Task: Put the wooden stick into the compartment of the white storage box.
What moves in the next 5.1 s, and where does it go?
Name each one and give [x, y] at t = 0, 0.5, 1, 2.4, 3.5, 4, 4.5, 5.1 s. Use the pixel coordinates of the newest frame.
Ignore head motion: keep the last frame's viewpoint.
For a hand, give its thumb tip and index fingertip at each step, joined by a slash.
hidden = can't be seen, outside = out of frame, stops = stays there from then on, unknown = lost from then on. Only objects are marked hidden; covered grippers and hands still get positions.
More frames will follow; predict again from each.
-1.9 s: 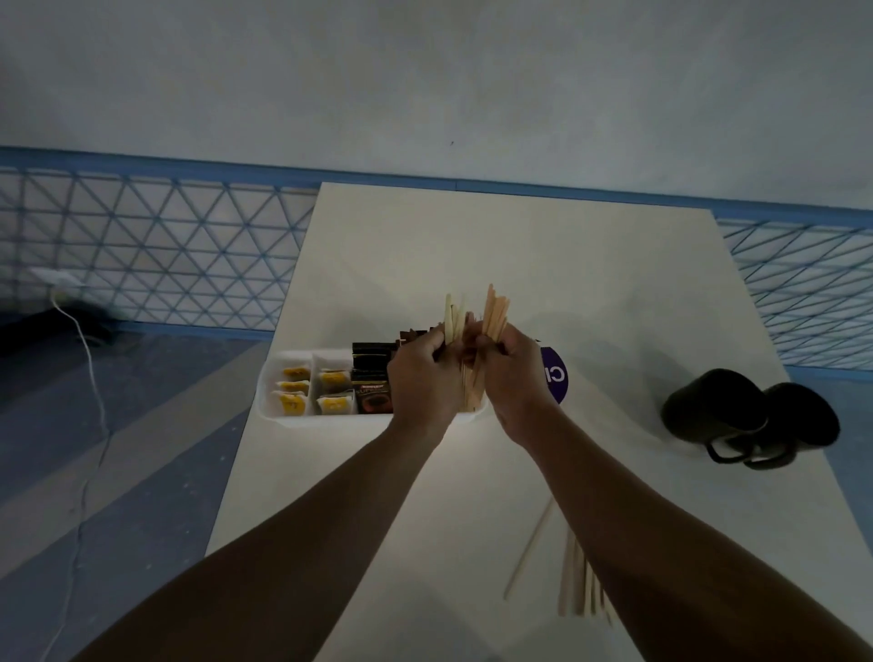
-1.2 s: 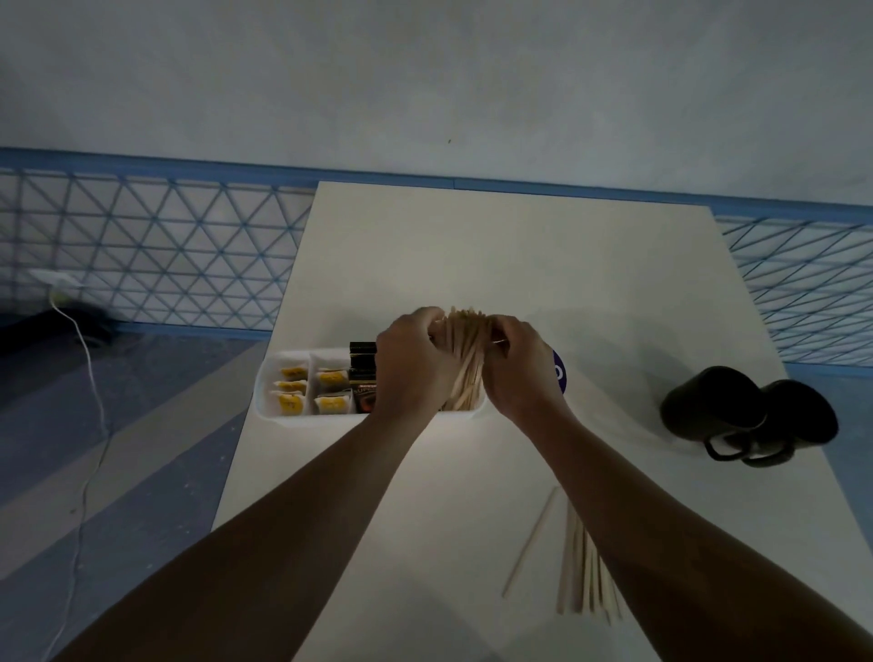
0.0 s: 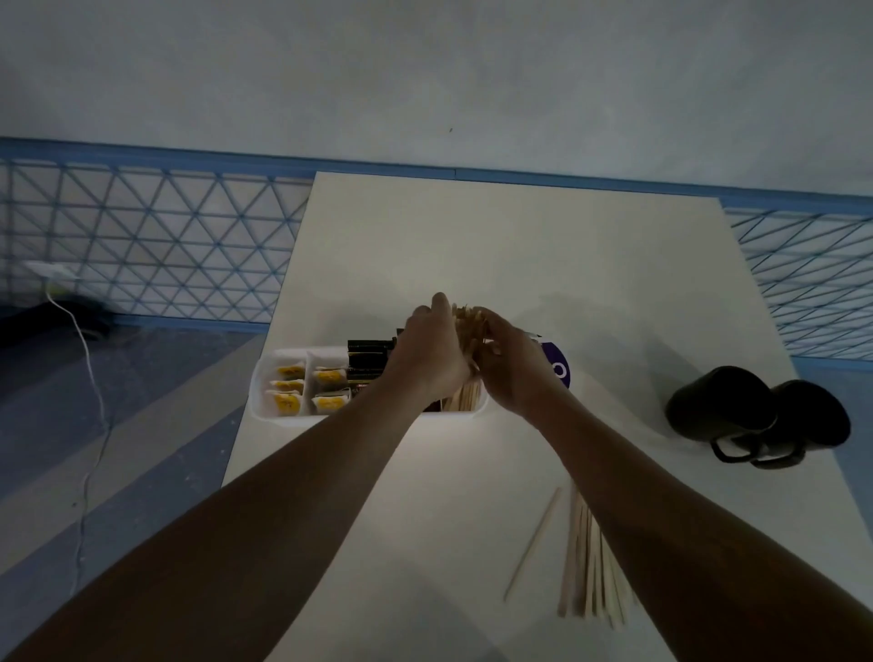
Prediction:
bunch of wooden sticks: [588, 557] [588, 557] [588, 557] [634, 581] [648, 557] [645, 557] [673, 554] [683, 560]
small bunch of wooden sticks: hidden hidden hidden hidden [574, 506] [561, 507] [544, 506] [533, 481]
left hand: [477, 367]/[451, 316] [458, 327]/[454, 333] [452, 315]/[463, 310] [584, 542]/[549, 494] [559, 530]/[547, 495] [542, 529]/[531, 504] [531, 532]/[520, 506] [531, 507]/[517, 492]
right hand: [478, 341]/[463, 319] [481, 341]/[455, 316] [482, 358]/[469, 340] [609, 529]/[636, 514] [629, 543]/[636, 537] [624, 554]/[632, 558] [640, 539]/[643, 538] [647, 510]/[642, 525]

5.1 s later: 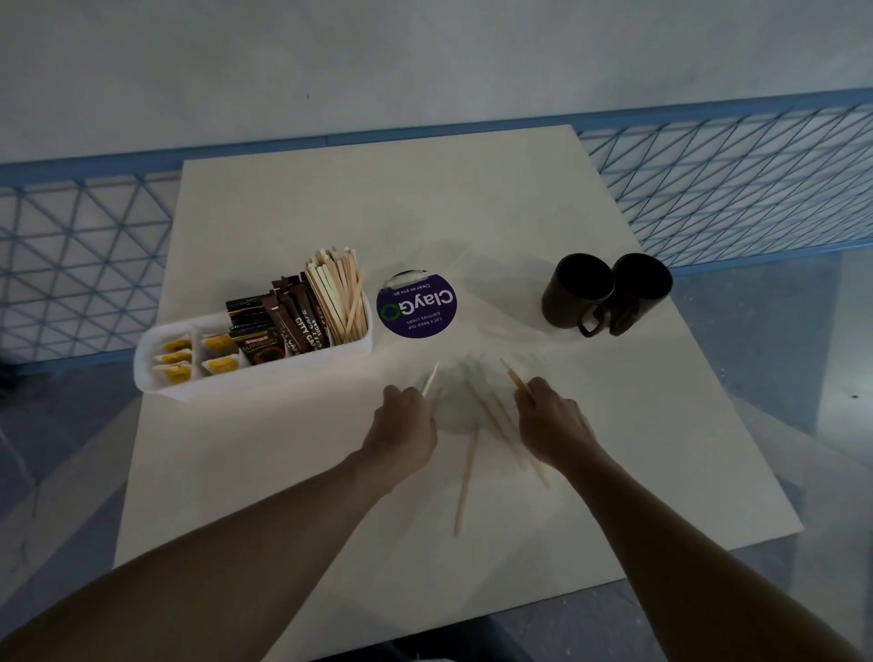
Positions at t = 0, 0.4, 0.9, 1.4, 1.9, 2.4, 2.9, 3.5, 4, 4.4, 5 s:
bunch of wooden sticks: [529, 403] [535, 405] [510, 406] [502, 406] [485, 405] [494, 407] [430, 365] [364, 225] [352, 254] [343, 272] [350, 288]
small bunch of wooden sticks: [427, 390] [440, 398] [457, 407] [450, 418] [430, 396] [404, 386] [347, 313] [290, 251] [309, 272] [310, 276] hidden
left hand: [427, 412]/[416, 405] [464, 435]/[425, 406] [444, 433]/[436, 415] [444, 442]/[437, 427] [429, 411]/[419, 412] [408, 419]/[399, 406] [350, 324]/[370, 327] [303, 257]/[319, 257] [315, 270]/[325, 274] [298, 258]/[300, 242] [330, 274]/[304, 256]
right hand: [524, 388]/[525, 403] [527, 403]/[535, 416] [514, 424]/[514, 429] [496, 431]/[504, 428] [498, 425]/[500, 420] [488, 412]/[496, 408] [423, 346]/[406, 354] [359, 235]/[338, 236] [337, 261]/[336, 262] [325, 259]/[340, 245] [357, 275]/[392, 231]

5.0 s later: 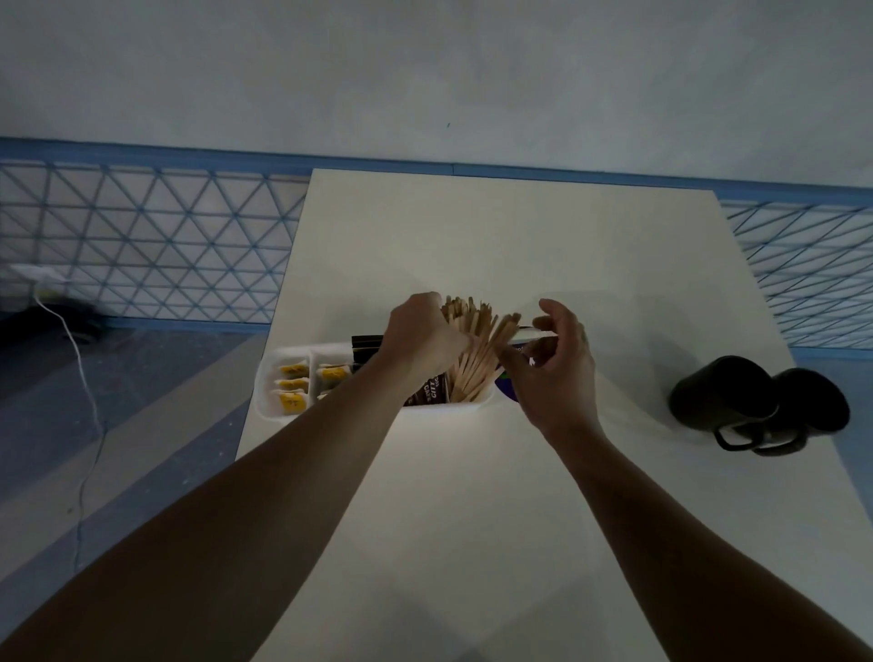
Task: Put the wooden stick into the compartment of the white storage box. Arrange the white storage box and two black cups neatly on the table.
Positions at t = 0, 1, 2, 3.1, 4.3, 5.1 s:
white storage box: [374, 381] [374, 381] [381, 387] [410, 282] [415, 199] [412, 202]
left hand: [473, 337]/[443, 307] [439, 328]/[454, 313] [325, 437]/[274, 396] [364, 300]/[328, 275] [380, 207]/[350, 190] [411, 251]/[404, 246]
right hand: [499, 342]/[543, 300] [474, 363]/[488, 316] [434, 426]/[474, 357] [452, 301]/[495, 259] [449, 210]/[484, 186] [518, 257]/[524, 253]

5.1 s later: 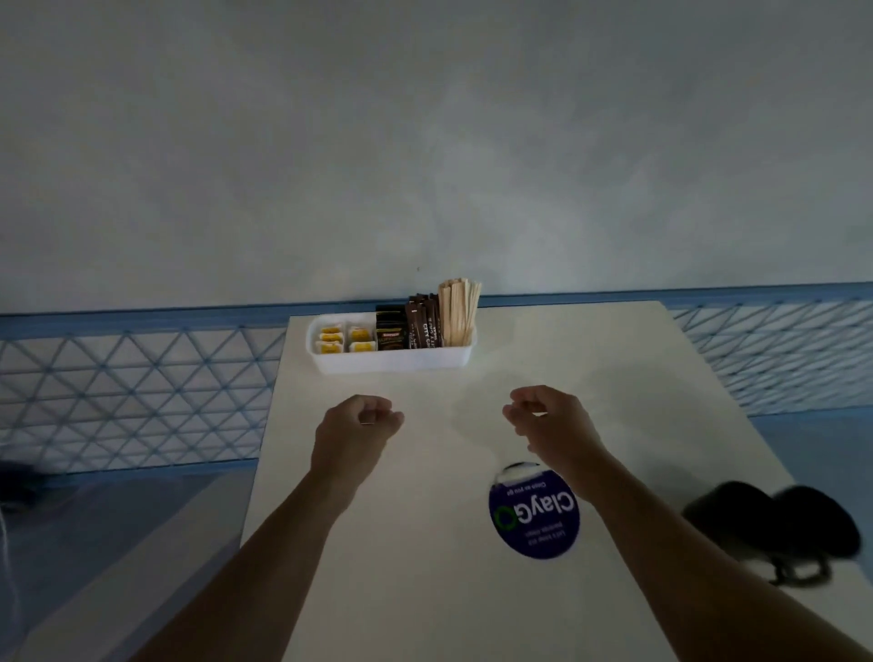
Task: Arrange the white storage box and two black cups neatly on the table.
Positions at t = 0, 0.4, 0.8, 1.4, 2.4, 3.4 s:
black cup: [731, 519] [731, 519] [731, 519] [731, 519] [570, 425] [502, 329]
black cup: [813, 528] [813, 528] [813, 528] [813, 528] [662, 434] [557, 326]
left hand: [400, 413]/[391, 407] [529, 483]/[523, 477] [688, 559]/[682, 555] [842, 604]/[801, 573] [606, 454]/[621, 474] [515, 340]/[528, 349]
right hand: [506, 406]/[510, 398] [613, 504]/[611, 496] [775, 587]/[776, 603] [832, 561]/[817, 576] [691, 466]/[684, 481] [573, 336]/[566, 350]

